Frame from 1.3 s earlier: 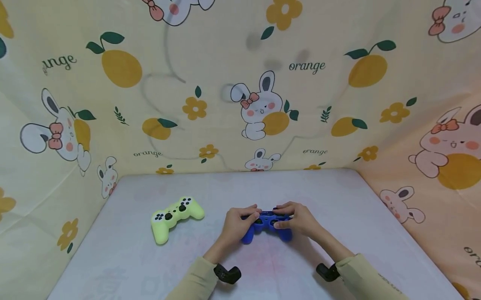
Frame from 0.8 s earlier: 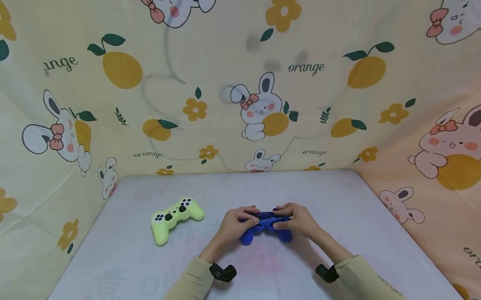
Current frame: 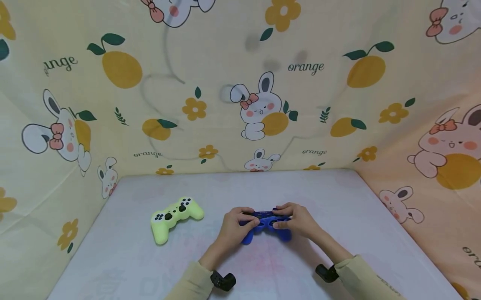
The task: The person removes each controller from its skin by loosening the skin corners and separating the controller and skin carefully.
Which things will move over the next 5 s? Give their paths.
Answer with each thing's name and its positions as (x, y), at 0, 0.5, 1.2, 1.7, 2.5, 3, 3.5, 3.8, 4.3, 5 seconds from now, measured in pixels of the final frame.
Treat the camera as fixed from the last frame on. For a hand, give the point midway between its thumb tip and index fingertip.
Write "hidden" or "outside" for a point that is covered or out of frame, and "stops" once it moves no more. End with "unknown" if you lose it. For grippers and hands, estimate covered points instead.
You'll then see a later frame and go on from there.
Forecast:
left hand: (263, 221) (262, 223) (256, 223) (253, 227) stops
right hand: (277, 218) (277, 217) (280, 219) (288, 224) stops

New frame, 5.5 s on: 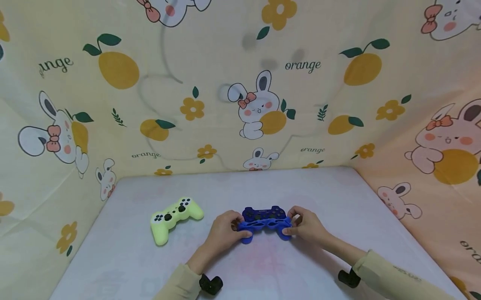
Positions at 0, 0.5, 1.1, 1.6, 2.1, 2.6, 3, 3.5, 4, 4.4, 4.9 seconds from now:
left hand: (252, 229) (252, 229) (251, 233) (251, 233) (251, 233) (251, 234) (251, 235) stops

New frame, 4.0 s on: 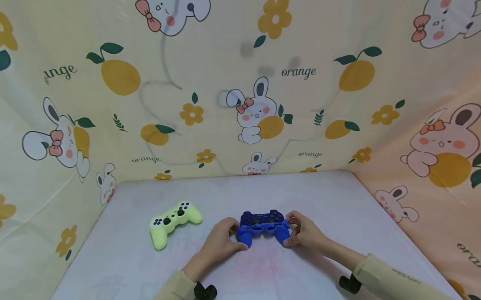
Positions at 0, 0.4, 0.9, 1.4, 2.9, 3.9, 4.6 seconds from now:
left hand: (249, 238) (249, 239) (248, 241) (247, 242) (251, 228) (248, 233) (249, 232)

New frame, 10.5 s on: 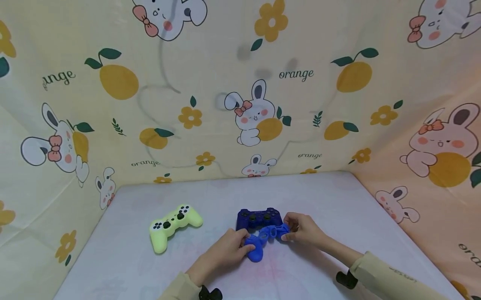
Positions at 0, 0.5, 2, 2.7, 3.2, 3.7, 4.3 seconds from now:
blue silicone controller skin: (266, 235) (267, 235) (266, 234) (254, 234) (256, 235) (260, 235) (261, 237)
left hand: (257, 245) (258, 246) (252, 233) (236, 234) (236, 235) (240, 236) (246, 241)
right hand: (288, 233) (288, 233) (290, 231) (281, 232) (279, 227) (282, 225) (284, 224)

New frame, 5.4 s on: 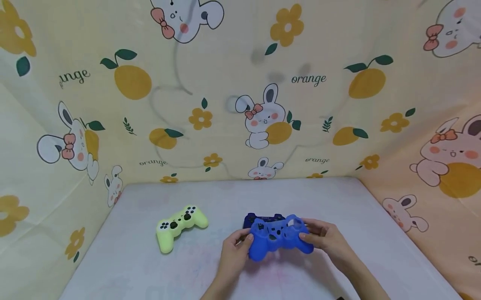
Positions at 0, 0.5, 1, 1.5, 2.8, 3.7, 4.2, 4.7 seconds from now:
blue silicone controller skin: (279, 235) (300, 233) (312, 225) (320, 225) (322, 231) (317, 233) stops
left hand: (258, 232) (278, 230) (292, 222) (300, 222) (307, 227) (244, 219) (247, 223) (249, 224)
right hand: (303, 227) (324, 224) (336, 218) (340, 218) (342, 224) (301, 218) (297, 218) (291, 223)

